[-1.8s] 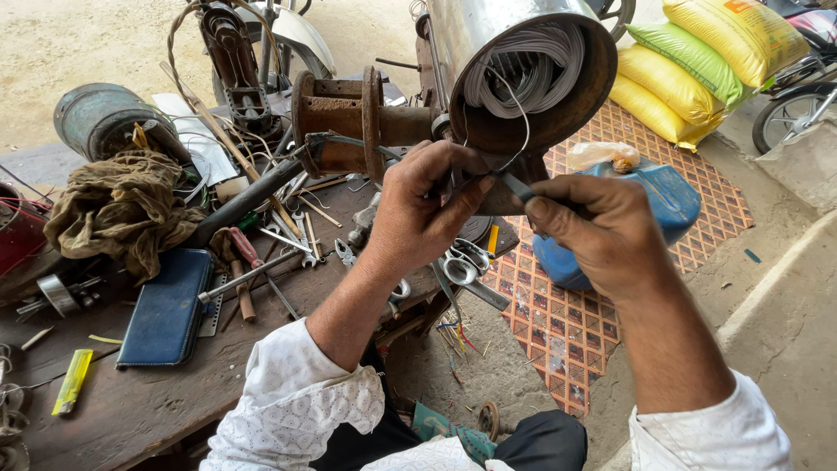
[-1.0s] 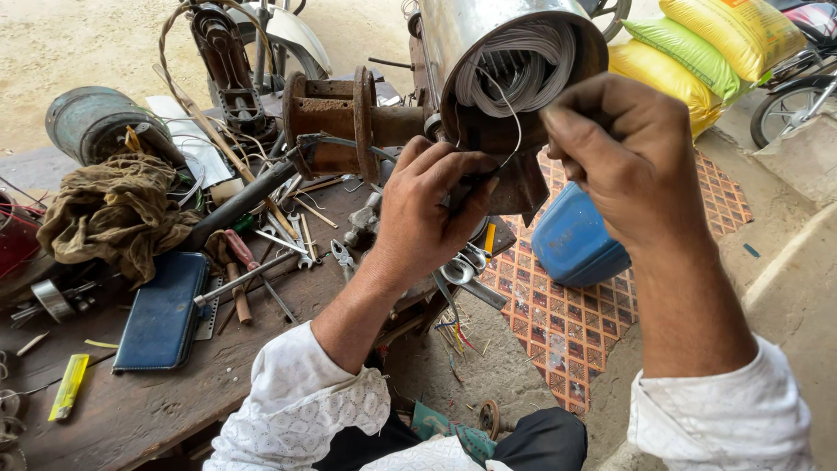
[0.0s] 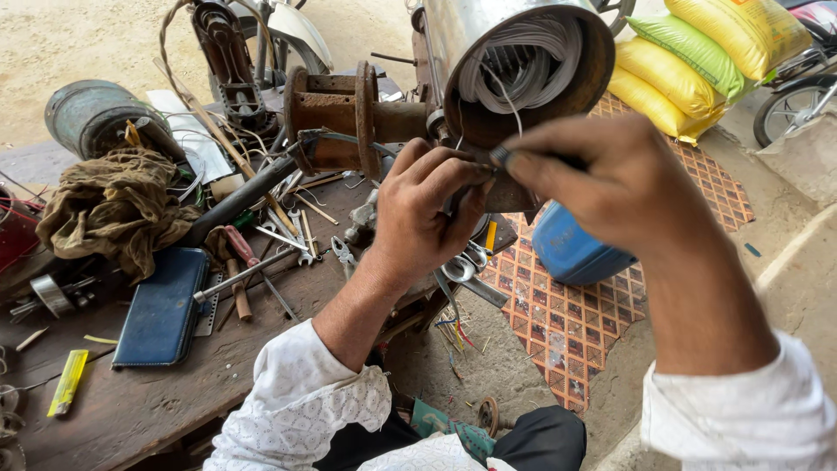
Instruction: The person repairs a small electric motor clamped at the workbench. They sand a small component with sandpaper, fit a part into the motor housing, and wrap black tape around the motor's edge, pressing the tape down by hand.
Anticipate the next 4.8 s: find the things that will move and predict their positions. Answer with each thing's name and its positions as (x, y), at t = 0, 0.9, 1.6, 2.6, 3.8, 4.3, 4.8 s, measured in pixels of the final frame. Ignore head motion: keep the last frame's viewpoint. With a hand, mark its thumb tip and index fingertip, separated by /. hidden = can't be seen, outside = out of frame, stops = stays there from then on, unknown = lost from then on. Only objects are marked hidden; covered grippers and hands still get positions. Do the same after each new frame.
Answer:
small dark strip: (500, 156) (497, 190) (507, 154) (508, 178) hidden (524, 174) (504, 150)
white motor lead wire with black joint: (518, 131) (517, 158) (523, 129) (514, 157) (505, 158) (511, 162) (502, 161)
left hand: (484, 182)/(482, 176) (488, 197)/(499, 158) (491, 182)/(486, 175) (494, 193)/(502, 155) (489, 185)/(494, 156) (495, 192)/(500, 160) (492, 189)/(496, 163)
right hand: (522, 172)/(514, 154) (500, 208)/(512, 108) (529, 172)/(518, 153) (511, 202)/(499, 162) (532, 160)/(539, 113) (528, 192)/(540, 137) (500, 122)/(498, 76)

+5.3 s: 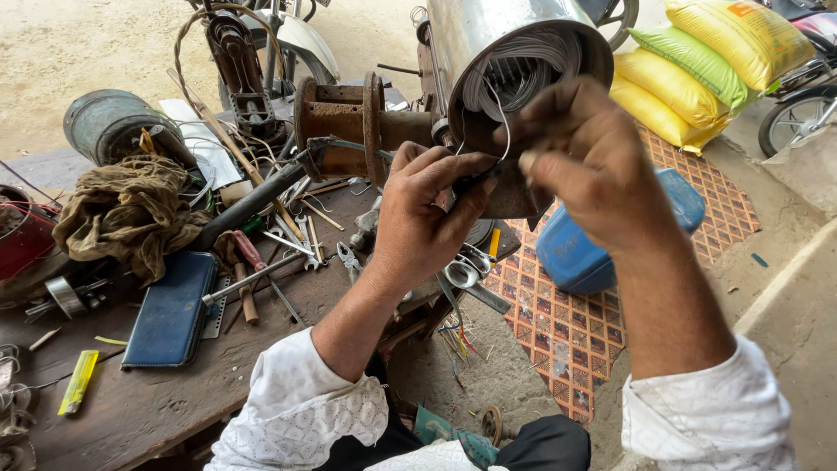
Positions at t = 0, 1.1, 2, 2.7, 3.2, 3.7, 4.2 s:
small dark strip: hidden (494, 156) (510, 170) (511, 164) (477, 145) (498, 166) hidden
white motor lead wire with black joint: (498, 161) (498, 163) (508, 164) (517, 139) (480, 148) (505, 163) hidden
left hand: (485, 188)/(486, 161) (484, 194)/(491, 162) (494, 192)/(498, 162) (500, 188)/(503, 159) (493, 174)/(499, 154) (490, 181)/(500, 160) (528, 170)/(530, 156)
right hand: (528, 153)/(531, 113) (489, 129)/(488, 125) (528, 173)/(501, 162) (529, 167)/(520, 162) (483, 130)/(491, 128) (533, 160)/(513, 142) (530, 154)/(515, 134)

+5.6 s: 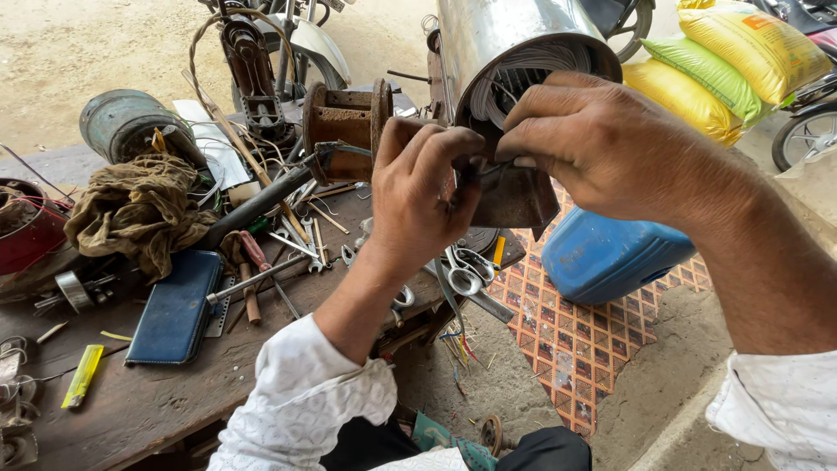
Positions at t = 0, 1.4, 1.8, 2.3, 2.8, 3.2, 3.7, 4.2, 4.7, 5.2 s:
small dark strip: (476, 165) (507, 158) (482, 147) (503, 156) hidden hidden hidden (494, 158) stops
white motor lead wire with black joint: (502, 165) (509, 155) (510, 156) (510, 155) (508, 157) (535, 106) (510, 159) (508, 164) (532, 105) (508, 156)
left hand: (475, 171)/(475, 135) (500, 161)/(496, 137) (480, 145)/(478, 134) (489, 154)/(490, 107) (504, 176)/(508, 158) (498, 131)/(495, 135) (489, 167)/(492, 122) (482, 144)/(477, 140) (497, 145)/(490, 126) (497, 180)/(502, 160)
right hand: (524, 165)/(505, 152) (531, 156)/(510, 137) (527, 168)/(519, 147) (528, 168)/(518, 141) (528, 158)/(512, 141) (526, 174)/(515, 143) (533, 162)/(515, 145) (523, 175)/(516, 154) (522, 182)/(513, 160) (525, 167)/(513, 150)

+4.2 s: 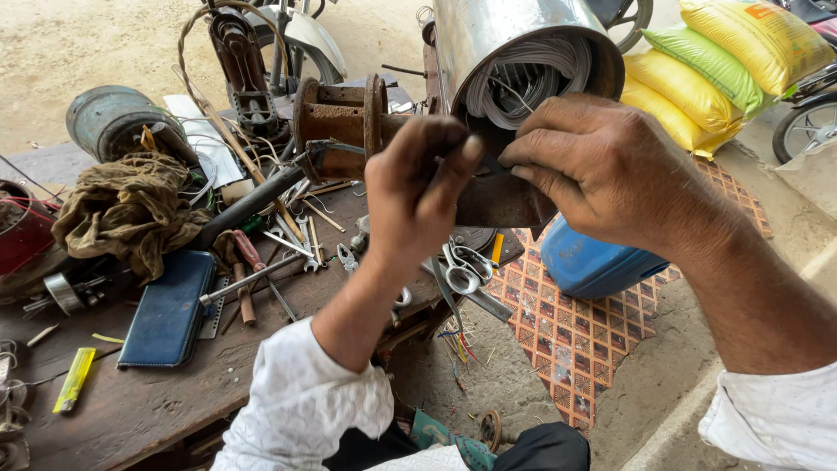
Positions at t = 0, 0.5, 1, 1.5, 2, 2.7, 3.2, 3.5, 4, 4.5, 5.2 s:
small dark strip: (489, 162) (494, 156) (493, 156) (492, 157) (508, 172) (509, 158) (510, 148) hidden hidden hidden hidden
white motor lead wire with black joint: (504, 169) (528, 106) (503, 161) (531, 109) (515, 169) (512, 156) (547, 102) (549, 104) (513, 164) (512, 162) (550, 109)
left hand: (476, 148)/(471, 143) (493, 149)/(485, 128) (493, 185)/(497, 166) (484, 144)/(473, 142) (490, 176)/(486, 103) (496, 185)/(516, 162) (500, 144)/(487, 132) (502, 140)/(497, 130) (489, 172)/(488, 125) (499, 189)/(502, 174) (496, 150)/(500, 138)
right hand: (520, 180)/(512, 158) (518, 187)/(509, 164) (522, 172)/(509, 154) (514, 187)/(507, 158) (533, 179)/(521, 156) (528, 163)/(516, 146) (536, 177)/(530, 151) (533, 180)/(520, 156) (532, 176)/(522, 154) (530, 162)/(522, 147) (530, 179)/(514, 161)

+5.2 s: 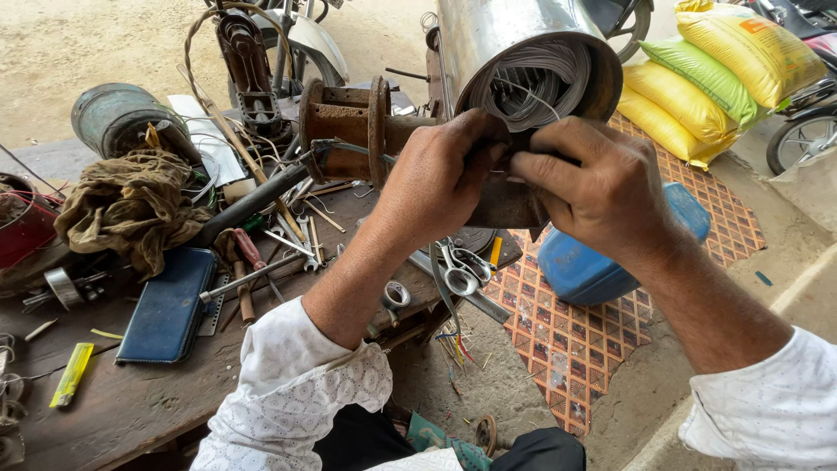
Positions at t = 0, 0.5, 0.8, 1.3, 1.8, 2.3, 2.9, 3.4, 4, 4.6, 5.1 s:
white motor lead wire with black joint: (549, 110) (514, 165) (512, 164) (523, 160) (524, 158) (525, 155) (531, 159) (529, 166) (517, 161) (525, 168) (555, 181)
left hand: (497, 149)/(501, 137) (503, 178)/(497, 159) (493, 183)/(501, 165) (502, 166)/(498, 141) (512, 175)/(507, 153) (509, 162)/(505, 146) (513, 191)/(515, 153) (507, 203)/(497, 140) (477, 182)/(468, 165) (490, 206)/(490, 165) (409, 249)/(398, 219)
right hand: (529, 178)/(514, 159) (528, 173)/(515, 158) (527, 165)/(513, 152) (528, 170)/(531, 146) (533, 157)/(538, 132) (532, 157)/(528, 124) (542, 169)/(533, 141) (540, 174)/(523, 142) (512, 172)/(503, 143) (524, 184)/(509, 153) (465, 333)/(467, 316)

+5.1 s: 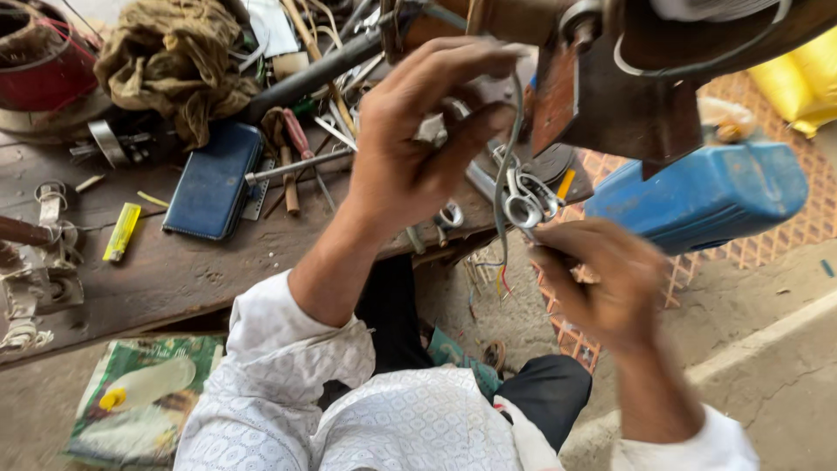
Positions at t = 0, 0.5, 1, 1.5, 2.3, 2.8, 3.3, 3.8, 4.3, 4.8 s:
white motor lead wire with black joint: (713, 68) (713, 68) (663, 24) outside outside outside outside (672, 5) outside outside
roll of black tape: hidden hidden (677, 83) (650, 51) (629, 91) (646, 33) (631, 38) (625, 47) (616, 53) (621, 64)
left hand: (504, 120)/(503, 65) (564, 63)/(562, 12) outside outside (606, 66)/(611, 43) (596, 9)/outside (598, 8)/outside (611, 12)/(605, 21) (596, 187)/(636, 155) (488, 185)/(519, 146)
right hand: (537, 250)/(547, 231) (465, 208)/(469, 202) (652, 115)/(668, 98) (626, 86)/(654, 61) (620, 137)/(630, 101) (629, 73)/(646, 40) (614, 76)/(630, 44) (607, 83)/(621, 51) (601, 84)/(621, 57) (604, 95)/(628, 72)

